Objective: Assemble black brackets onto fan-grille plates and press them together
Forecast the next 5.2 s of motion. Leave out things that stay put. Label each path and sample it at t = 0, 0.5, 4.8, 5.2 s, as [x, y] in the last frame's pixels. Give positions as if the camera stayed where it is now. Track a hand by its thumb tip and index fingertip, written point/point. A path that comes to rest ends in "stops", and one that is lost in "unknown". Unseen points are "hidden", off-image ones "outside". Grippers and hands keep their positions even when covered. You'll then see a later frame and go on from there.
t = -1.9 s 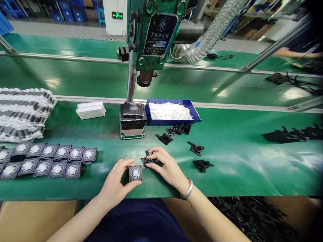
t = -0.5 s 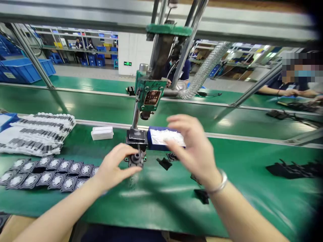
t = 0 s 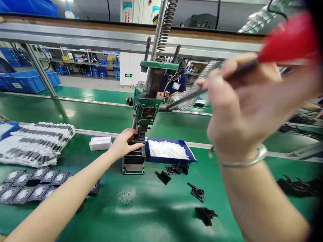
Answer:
square fan-grille plate: [138, 143] [137, 143] outside outside
black plastic bracket: [140, 140] [139, 140] outside outside
press lever with red knob: [227, 77] [237, 102] hidden hidden
right hand: [206, 86]/[233, 34] [213, 100]/outside outside outside

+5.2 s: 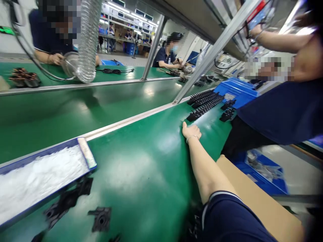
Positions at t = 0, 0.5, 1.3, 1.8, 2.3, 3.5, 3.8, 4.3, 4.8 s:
black plastic bracket: [101, 218] [101, 218] outside outside outside outside outside outside outside
right hand: [185, 124]/[191, 124] [112, 194]/[114, 183] unknown

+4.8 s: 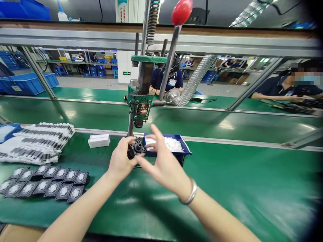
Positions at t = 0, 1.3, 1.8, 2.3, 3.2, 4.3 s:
square fan-grille plate: [135, 151] [228, 176] stops
black plastic bracket: [138, 146] [233, 172] stops
black plastic bracket: hidden [160, 165] [155, 169] [155, 175] stops
right hand: [141, 154]/[153, 123] [158, 168]/[158, 162] [153, 170]/[152, 170] [151, 179]/[149, 171] [148, 181]/[147, 172] [149, 177]/[148, 172]

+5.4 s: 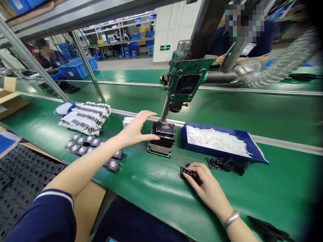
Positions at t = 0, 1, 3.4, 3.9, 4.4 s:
square fan-grille plate: [113, 164] [154, 181] [165, 122] stops
black plastic bracket: [189, 173] [191, 174] [168, 119] stops
press lever with red knob: [241, 37] [241, 37] hidden hidden outside
left hand: [157, 141]/[158, 117] [154, 189]/[153, 168] [171, 126]/[169, 116] stops

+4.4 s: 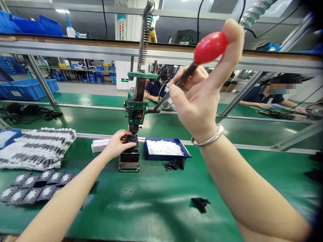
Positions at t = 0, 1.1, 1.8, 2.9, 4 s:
square fan-grille plate: hidden [216, 175] [243, 176] stops
black plastic bracket: hidden [218, 170] [246, 172] stops
square fan-grille plate: [131, 142] [227, 177] [254, 176] stops
black plastic bracket: [132, 138] [229, 172] [256, 172] stops
square fan-grille plate: [66, 178] [66, 178] [66, 178] [133, 208] [134, 218]
black plastic bracket: [179, 163] [179, 163] [182, 163] [151, 194] [139, 204]
press lever with red knob: [182, 81] [162, 77] [162, 77] [162, 77] hidden
left hand: [136, 144]/[132, 137] [162, 199]/[166, 187] [158, 201]/[164, 190] [137, 202]/[137, 183] [138, 207]/[135, 185]
right hand: [168, 87]/[230, 25] [216, 173]/[223, 172] [185, 168]/[184, 161] [156, 195]/[151, 183] [133, 202]/[135, 194]

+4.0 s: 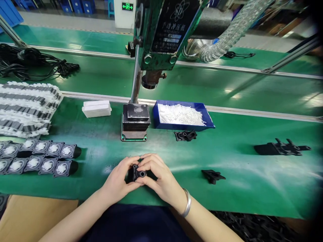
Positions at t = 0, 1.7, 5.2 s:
square fan-grille plate: [135, 173] [134, 105] hidden
black plastic bracket: [141, 173] [137, 100] hidden
left hand: [142, 181]/[139, 160] [146, 107]/[139, 94] [196, 164]/[201, 163]

